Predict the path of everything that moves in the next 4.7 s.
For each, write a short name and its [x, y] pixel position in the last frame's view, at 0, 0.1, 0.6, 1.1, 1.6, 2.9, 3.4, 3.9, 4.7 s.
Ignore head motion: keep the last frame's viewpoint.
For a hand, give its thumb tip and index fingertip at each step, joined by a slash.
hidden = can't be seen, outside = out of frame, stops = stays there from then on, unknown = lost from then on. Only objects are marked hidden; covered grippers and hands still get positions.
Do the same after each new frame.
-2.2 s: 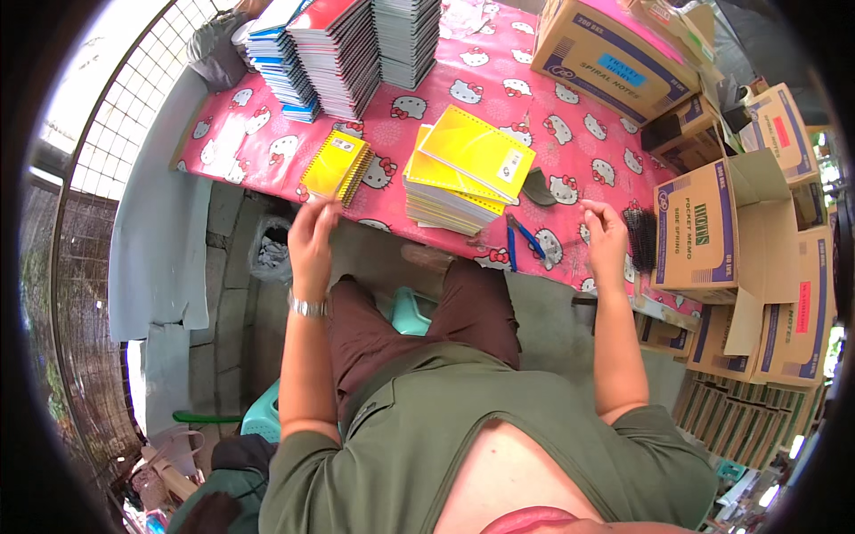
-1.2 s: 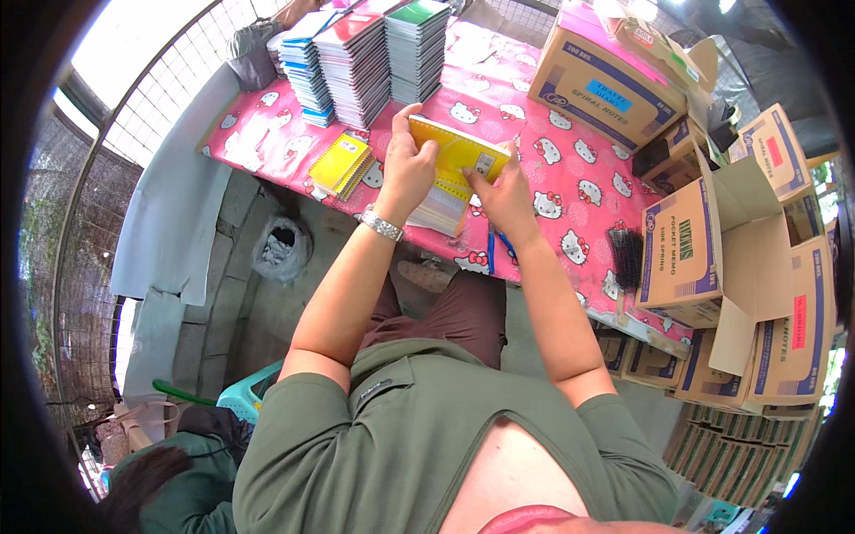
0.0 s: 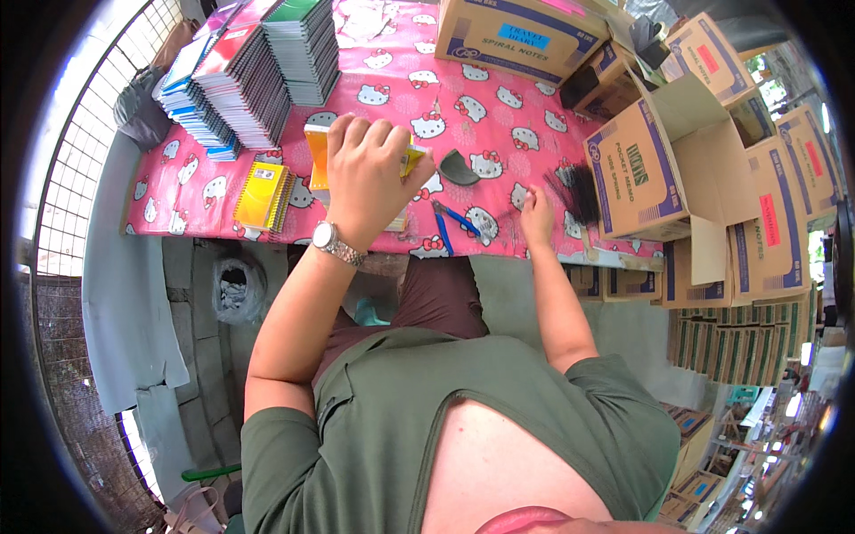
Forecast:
yellow notebook: [358, 150] [354, 148] [355, 155] [357, 157] [364, 148] [345, 152] [335, 160] [377, 151] [388, 154]
dark gray-green rubber pad: [458, 168] [458, 168] [458, 168] [458, 168] [458, 168] [458, 168] [446, 154] [421, 127] [403, 129]
black spiral coil: hidden [512, 206] [499, 176] [491, 176] hidden [441, 139] [453, 146] [466, 154] [409, 142]
left hand: [426, 152]/[402, 146] [420, 151]/[398, 145] [400, 163]/[401, 148] [398, 163]/[400, 149] [429, 152]/[404, 138] [402, 164]/[407, 138] [417, 162]/[410, 145] [399, 150]/[387, 125] [402, 157]/[383, 124]
right hand: [528, 194]/[530, 184] [518, 197]/[518, 187] [495, 182]/[502, 178] [483, 177]/[490, 172] [495, 179]/[503, 168] [437, 146]/[423, 125] [435, 169]/[451, 156] [456, 128]/[423, 118] [434, 130]/[413, 126]

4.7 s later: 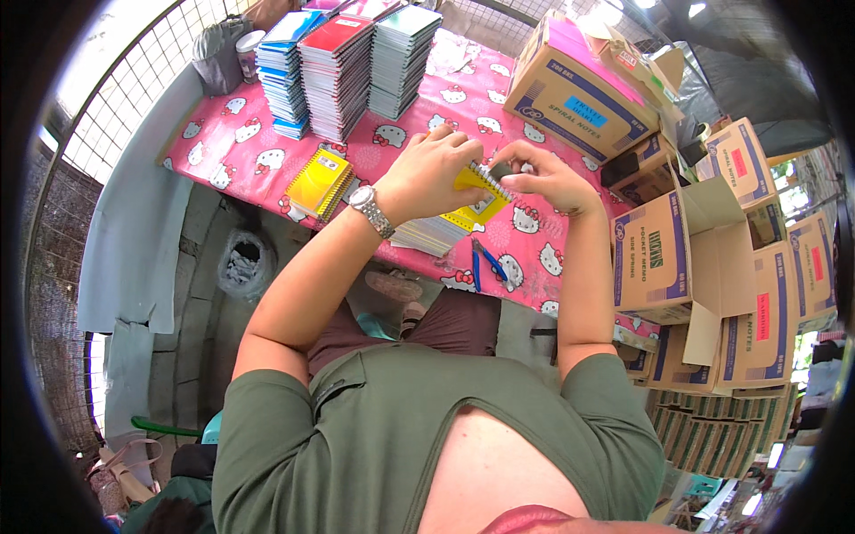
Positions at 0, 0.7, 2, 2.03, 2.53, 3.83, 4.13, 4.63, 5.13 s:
yellow notebook: [470, 187] [465, 186] [475, 169] [477, 169] [326, 173] [319, 182] stops
yellow notebook: hidden [439, 190] [439, 190] [439, 190] [439, 190] [465, 174] [458, 176] [453, 178] [450, 178]
blue-handled pliers: [484, 260] [484, 260] [458, 204] [459, 205] [491, 250] [476, 264] stops
dark gray-green rubber pad: [501, 171] [501, 155] [523, 214] [523, 214] [523, 214] [523, 214] [523, 214] [523, 214] [522, 198]
black spiral coil: [492, 183] [473, 172] [478, 154] [478, 154] hidden [334, 190] stops
left hand: [479, 194]/[472, 161] [452, 168]/[447, 145] [436, 174]/[443, 160] [436, 174]/[443, 160] [344, 138]/[341, 132] [459, 194]/[472, 181] [488, 202]/[477, 186] [475, 198]/[478, 186] [478, 201]/[484, 184]
right hand: [518, 181]/[498, 170] [495, 156]/[473, 142] [459, 240]/[471, 194] [460, 242]/[469, 197] [482, 259]/[494, 235] [566, 265]/[576, 255] [581, 250]/[587, 242] [502, 205]/[500, 185] [497, 213]/[500, 185]

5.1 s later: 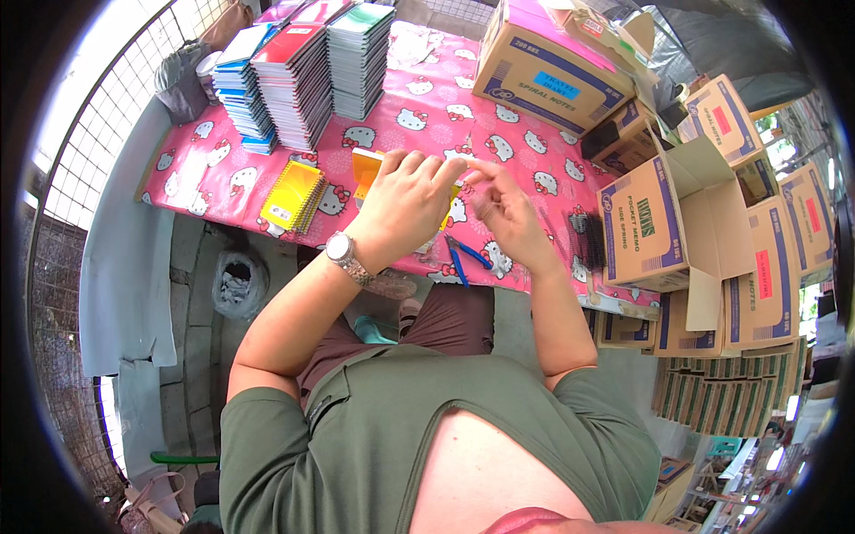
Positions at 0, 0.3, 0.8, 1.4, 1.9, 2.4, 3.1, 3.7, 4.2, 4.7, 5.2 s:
yellow notebook: [401, 178] [393, 179] [407, 180] [426, 187] [431, 191] [430, 186] [435, 161] [438, 165] [286, 182] [289, 196] [289, 196]
yellow notebook: [411, 198] [411, 198] [411, 198] [411, 198] [411, 198] [411, 198] [411, 198] [411, 198] [411, 198] [411, 198] [405, 169]
blue-handled pliers: [461, 255] [461, 255] [461, 255] [461, 255] [461, 255] [461, 255] [452, 257] [414, 204] [471, 230] [461, 248] [461, 248]
dark gray-green rubber pad: [495, 182] [494, 173] [491, 158] [472, 181] [498, 170] [446, 155] [477, 202] stops
black spiral coil: [488, 187] [482, 190] [484, 203] [456, 190] [451, 187] [435, 172] [438, 143] [437, 150] [359, 178] [306, 201] [306, 201]
left hand: [447, 192]/[452, 173] [441, 199]/[446, 180] [432, 194]/[419, 171] [446, 205]/[435, 172] [441, 198]/[426, 161] [416, 176]/[407, 152] [404, 160]/[395, 152] [401, 177]/[399, 161] [261, 186]/[258, 177] [413, 220]/[420, 193] [444, 183]/[447, 171]
right hand: [470, 201]/[469, 172] [471, 192]/[465, 167] [507, 167]/[476, 143] [505, 191]/[463, 178] [505, 174]/[456, 162] [472, 164]/[434, 150] [456, 259]/[475, 237] [426, 225]/[433, 190] [464, 234]/[475, 215] [545, 233]/[553, 226] [502, 196]/[500, 177]

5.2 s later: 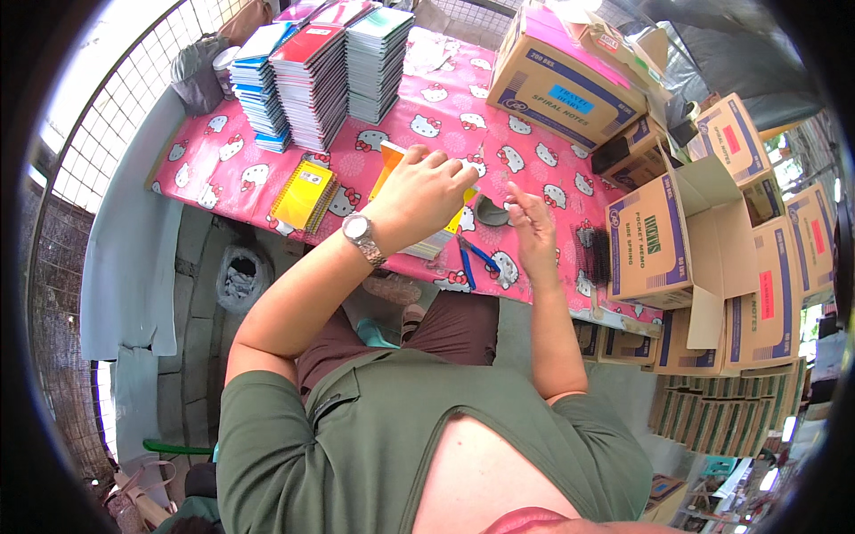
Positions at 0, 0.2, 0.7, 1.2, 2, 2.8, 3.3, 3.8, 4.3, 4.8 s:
yellow notebook: [422, 175] [426, 170] [421, 176] [406, 181] [445, 199] [437, 201] [440, 200] [431, 171] [438, 172] [438, 172]
blue-handled pliers: [470, 256] [470, 256] [470, 256] [470, 256] [470, 256] [470, 256] [470, 256] [470, 256] [460, 208] [425, 226]
dark gray-green rubber pad: [490, 211] [490, 211] [490, 211] [490, 211] hidden [476, 174] [483, 159] [487, 211] stops
black spiral coil: [516, 207] [508, 193] [498, 197] [496, 200] [477, 195] [469, 191] [456, 182] [455, 149] [448, 152] [450, 157]
left hand: [459, 192]/[462, 180] [470, 187]/[469, 174] [470, 195]/[473, 179] [469, 200]/[472, 181] [459, 205]/[453, 176] [461, 202]/[449, 168] [436, 180]/[433, 160] [427, 167]/[417, 158] [421, 169]/[417, 154] [414, 184]/[413, 172]
right hand: [514, 208]/[513, 188] [498, 195]/[497, 181] [501, 194]/[490, 183] [505, 174]/[498, 170] [515, 207]/[479, 172] [506, 186]/[471, 158] [492, 169]/[455, 147] [470, 235]/[495, 213] [464, 228]/[482, 187] [445, 235]/[437, 205]

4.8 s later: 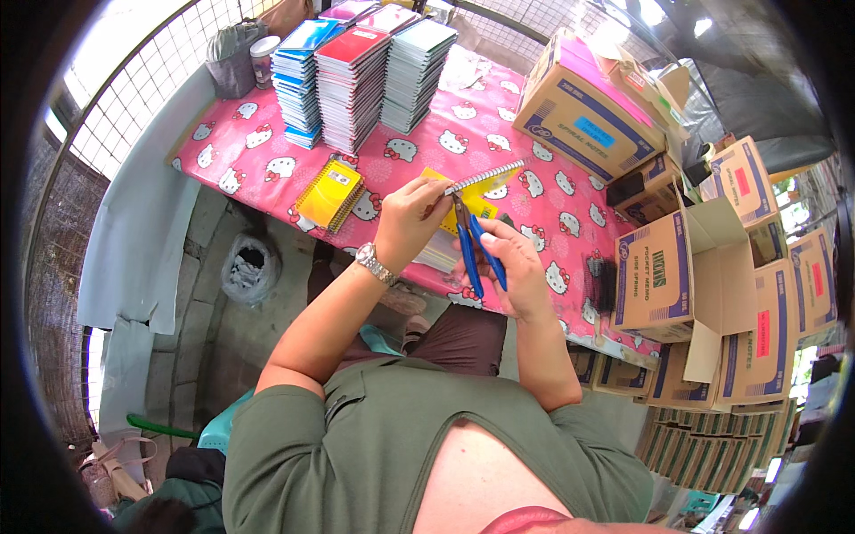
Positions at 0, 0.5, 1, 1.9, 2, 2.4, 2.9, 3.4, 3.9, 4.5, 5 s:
yellow notebook: [481, 190] [337, 188] stops
yellow notebook: [454, 210] [454, 210] [454, 210] [473, 185] [471, 188] [466, 194] [474, 194] [484, 215] [476, 219] [475, 219] [482, 218]
blue-handled pliers: [472, 238] [483, 276] stops
dark gray-green rubber pad: [508, 232] [508, 232] [508, 232] [508, 232] [508, 232] [508, 232] [513, 227] [545, 215] [535, 214] [521, 203] [528, 194]
black spiral coil: [485, 176] [385, 178] [317, 184] stops
black spiral coil: hidden hidden hidden [526, 222] [528, 228] [529, 230] [553, 247] [527, 248] [525, 248] [524, 247] [519, 223]
left hand: [446, 197]/[447, 186] [355, 158]/[352, 153] [452, 228]/[466, 212] [494, 208]/[491, 197] [491, 211]/[490, 201] [496, 218]/[506, 203] [494, 224]/[499, 210] [491, 229]/[490, 204] [493, 229]/[489, 199] [491, 229]/[488, 191] [467, 201]/[464, 177]
right hand: [473, 250]/[467, 220] [480, 281]/[493, 258] [581, 283]/[588, 282] [523, 224]/[524, 206] [522, 228]/[520, 209] [526, 228]/[527, 201] [501, 219]/[522, 220] [547, 230]/[520, 203] [574, 221]/[527, 194] [557, 209]/[507, 192] [535, 198]/[502, 175]

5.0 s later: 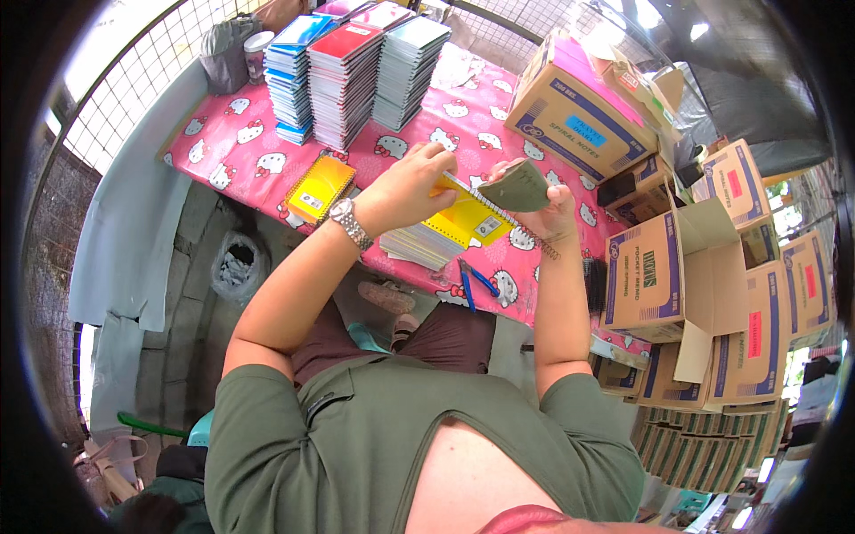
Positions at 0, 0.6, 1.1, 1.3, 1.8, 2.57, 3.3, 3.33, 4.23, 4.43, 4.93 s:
yellow notebook: [470, 212] [468, 218] [469, 189] [475, 187] [468, 176] [468, 190] [318, 185] stops
yellow notebook: [441, 223] [441, 223] [441, 223] [441, 223] [441, 223] [441, 223] [441, 223] [441, 223] [440, 177] stops
blue-handled pliers: [472, 279] [472, 279] [472, 279] [481, 274] [460, 206] [438, 214] [467, 275] stops
dark gray-green rubber pad: [517, 188] [501, 177] [493, 235] stops
black spiral coil: [508, 218] [484, 209] [473, 169] [476, 168] [470, 159] [469, 174] [334, 195] stops
left hand: [455, 195]/[453, 172] [456, 195]/[453, 172] [446, 180]/[435, 171] [452, 173]/[437, 169] [442, 183]/[432, 175] [433, 192]/[434, 180] [292, 187]/[286, 177] [293, 186]/[285, 175] [472, 203]/[474, 189] stops
right hand: [524, 192]/[491, 169] [505, 186]/[475, 169] [469, 261]/[496, 241] [475, 275]/[490, 258] [457, 227]/[474, 192] [450, 234]/[464, 200] [488, 263]/[500, 252] [506, 256]/[517, 248] [504, 217]/[507, 204] [510, 215]/[512, 201] [502, 221]/[508, 218]

